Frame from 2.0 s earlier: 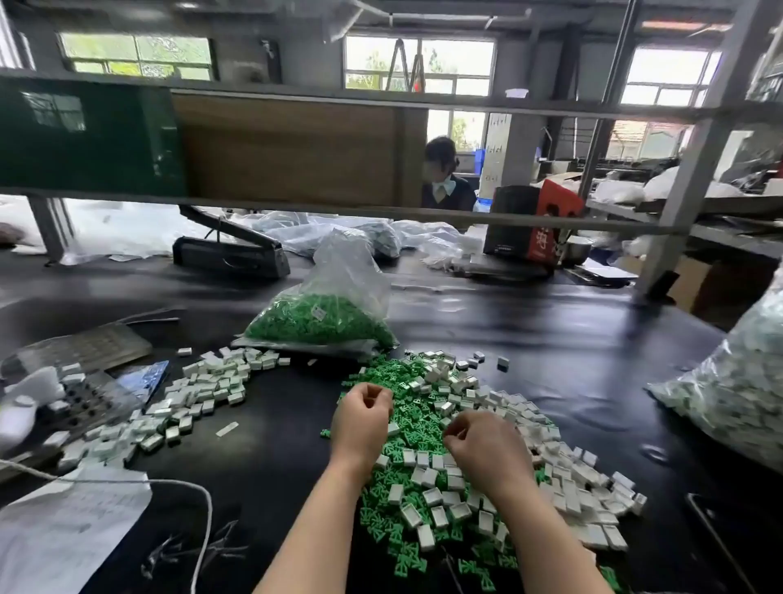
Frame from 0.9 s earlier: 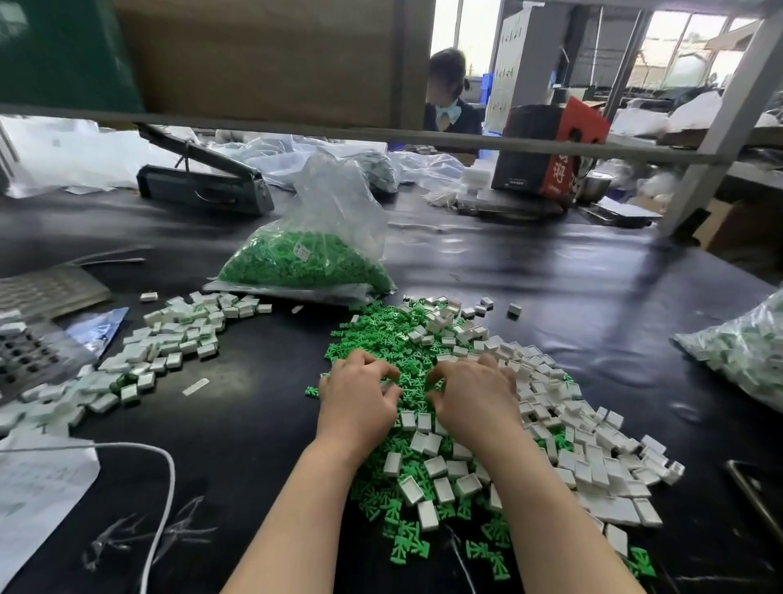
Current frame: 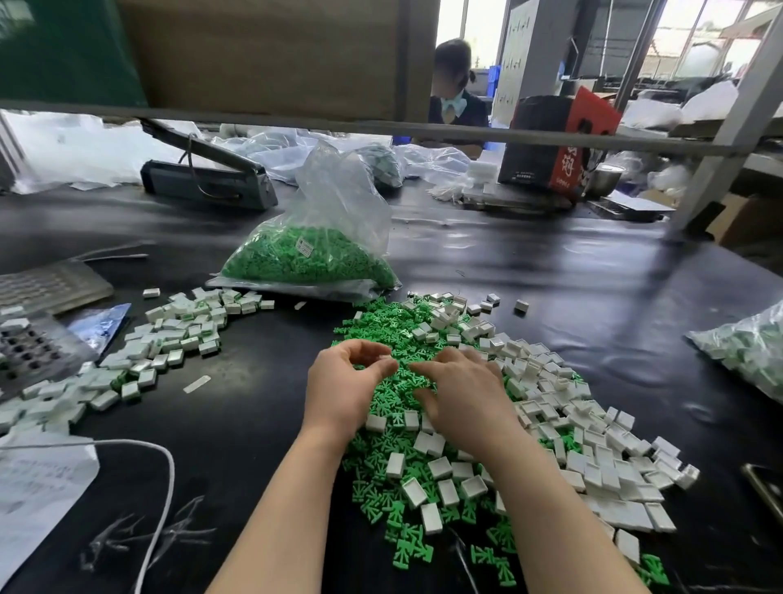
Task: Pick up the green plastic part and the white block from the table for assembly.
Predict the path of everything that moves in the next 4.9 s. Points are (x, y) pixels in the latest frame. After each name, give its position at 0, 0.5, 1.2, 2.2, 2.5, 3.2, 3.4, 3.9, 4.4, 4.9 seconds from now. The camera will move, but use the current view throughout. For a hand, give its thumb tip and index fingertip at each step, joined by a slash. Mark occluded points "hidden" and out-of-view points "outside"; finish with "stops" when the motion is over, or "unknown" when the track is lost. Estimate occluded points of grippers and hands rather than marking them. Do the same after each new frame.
small white plastic block: (384, 359) (385, 340) (396, 337) (332, 332) (249, 349) stops
small white plastic block: (411, 420) (411, 420) (411, 420) (411, 420) (411, 420) (411, 412) (409, 372) (403, 362) (395, 357) (394, 354)
small green plastic part: hidden hidden (408, 355) (338, 333) hidden hidden hidden hidden hidden hidden
left hand: (398, 360)/(391, 355) (393, 343)/(394, 327) (389, 332)/(403, 332) (334, 332)/(336, 334) (252, 345)/(262, 344) (316, 331)/(326, 327) (390, 350)/(394, 342) (407, 365)/(397, 368) (407, 365)/(395, 350) (406, 360)/(399, 347)
right hand: (409, 383)/(404, 355) (404, 388)/(394, 375) (408, 362)/(408, 356) (424, 352)/(424, 357) (429, 365)/(430, 362) (394, 420)/(399, 409) (397, 379)/(401, 366) (408, 368)/(406, 347) (417, 379)/(418, 372) (414, 380)/(410, 379)

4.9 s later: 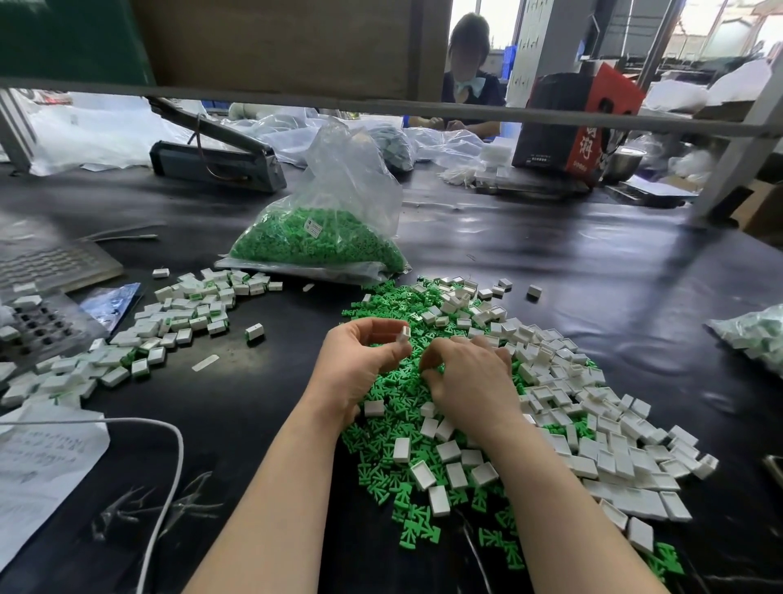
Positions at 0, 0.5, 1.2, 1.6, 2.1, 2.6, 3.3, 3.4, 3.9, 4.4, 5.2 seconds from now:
small white plastic block: (404, 336) (403, 325) (414, 327) (417, 326) (422, 324) (418, 321) stops
small green plastic part: hidden (430, 343) (427, 327) (428, 326) (429, 324) (427, 323) stops
left hand: (415, 341)/(408, 329) (403, 326)/(403, 324) (421, 329)/(413, 327) (420, 333)/(415, 332) (422, 329)/(420, 327) (417, 328)/(417, 324) (418, 326)/(419, 321) (419, 327)/(419, 321) (416, 327)/(408, 317) (419, 336)/(414, 317) (417, 327)/(416, 320)
right hand: (423, 363)/(419, 361) (436, 338)/(425, 319) (430, 332)/(432, 328) (419, 326)/(424, 333) (435, 315)/(434, 325) stops

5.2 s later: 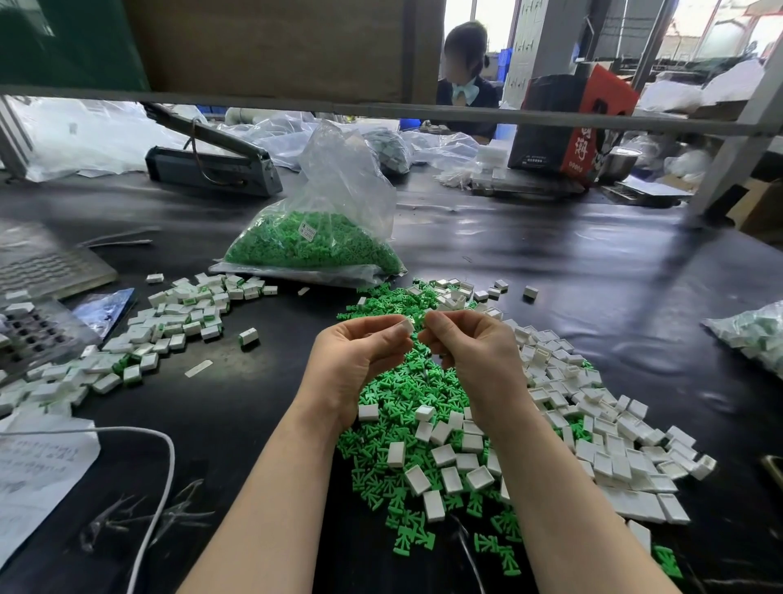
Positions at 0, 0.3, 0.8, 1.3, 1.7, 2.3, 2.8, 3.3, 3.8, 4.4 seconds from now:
left hand: (410, 330)/(410, 323) (410, 330)/(410, 324) (413, 336)/(413, 327) (416, 340)/(417, 333) (412, 343)/(411, 339) (413, 347)/(421, 340) (409, 347)/(419, 337) (408, 349)/(408, 368) (413, 353)/(409, 372) (410, 356)/(404, 373)
right hand: (429, 316)/(426, 323) (425, 317)/(423, 327) (421, 330)/(420, 337) (423, 336)/(422, 353) (423, 339)/(422, 360) (419, 348)/(425, 372) (418, 349)/(421, 373) (416, 351)/(426, 380) (414, 360)/(427, 386) (412, 359)/(412, 387)

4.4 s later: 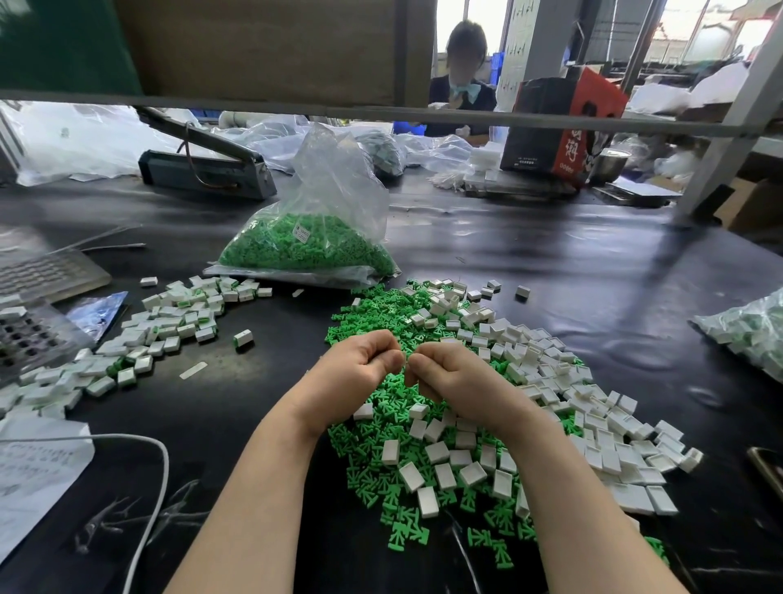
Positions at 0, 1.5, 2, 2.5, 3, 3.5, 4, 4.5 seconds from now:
left hand: (404, 354)/(397, 371) (406, 354)/(411, 354) (410, 349)/(418, 340) (409, 351)/(422, 348) (407, 350)/(412, 357) (401, 338)/(401, 368) (406, 344)/(398, 367) (409, 353)/(402, 370)
right hand: (406, 358)/(406, 386) (409, 349)/(411, 380) (414, 332)/(398, 364) (412, 338)/(404, 363) (406, 336)/(406, 366) (411, 335)/(415, 359) (410, 343)/(417, 371) (407, 350)/(416, 378)

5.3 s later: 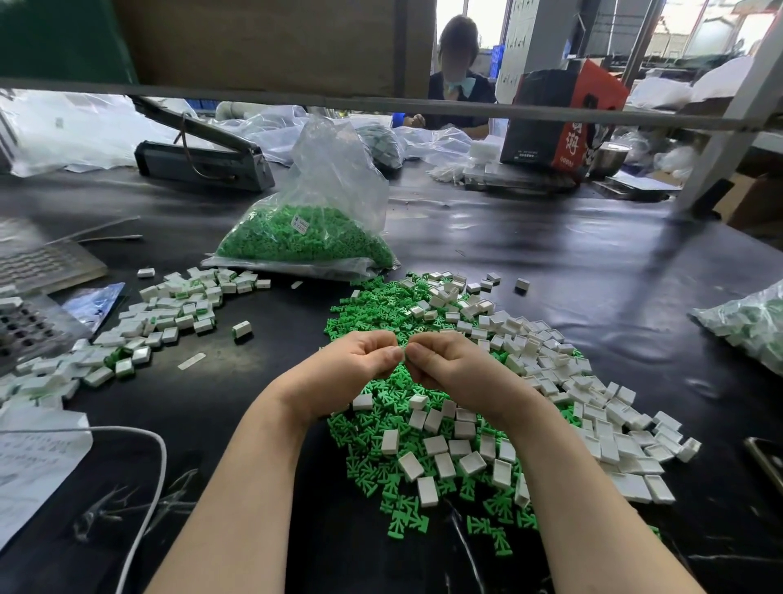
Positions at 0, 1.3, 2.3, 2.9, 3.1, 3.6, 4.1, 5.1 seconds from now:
small white plastic block: hidden hidden hidden (408, 350) (416, 417) (428, 491) stops
small white plastic block: hidden hidden hidden hidden hidden hidden (470, 350) (406, 320)
left hand: (409, 350)/(396, 367) (403, 346)/(400, 364) (402, 351)/(398, 373) (419, 359)/(399, 384) (386, 309)/(372, 360) (376, 311)/(369, 355) (381, 317)/(374, 358) (412, 325)/(411, 321)
right hand: (402, 350)/(413, 378) (404, 344)/(413, 370) (402, 346)/(404, 381) (406, 346)/(410, 370) (412, 404)/(412, 421) (428, 355)/(428, 357) (471, 344)/(463, 335) (403, 371)/(405, 348)

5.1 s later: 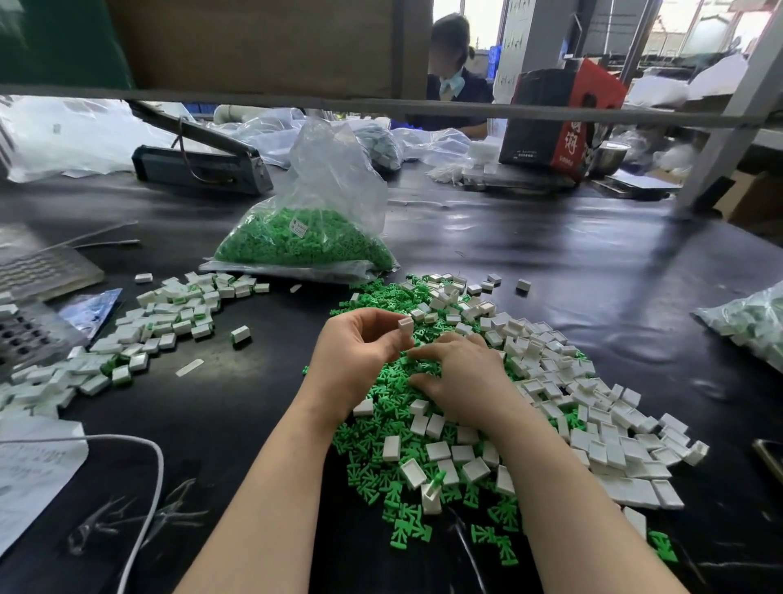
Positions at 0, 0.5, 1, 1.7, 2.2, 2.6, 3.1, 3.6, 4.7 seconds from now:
small green plastic part: hidden (400, 373) (405, 341) (421, 306) (411, 312) (409, 316) (411, 329) hidden hidden
left hand: (413, 329)/(411, 325) (406, 329)/(390, 328) (403, 328)/(393, 324) (402, 315)/(405, 303) (403, 316)/(399, 311) (401, 320)/(397, 315) (403, 333)/(402, 327) (399, 346)/(397, 366) (399, 353)/(398, 367)
right hand: (404, 375)/(405, 352) (395, 376)/(387, 365) (405, 342)/(405, 335) (419, 316)/(413, 301) (418, 315)/(413, 303) (413, 316)/(416, 309) (412, 331)/(412, 355) (408, 344)/(415, 375) (402, 355)/(417, 380)

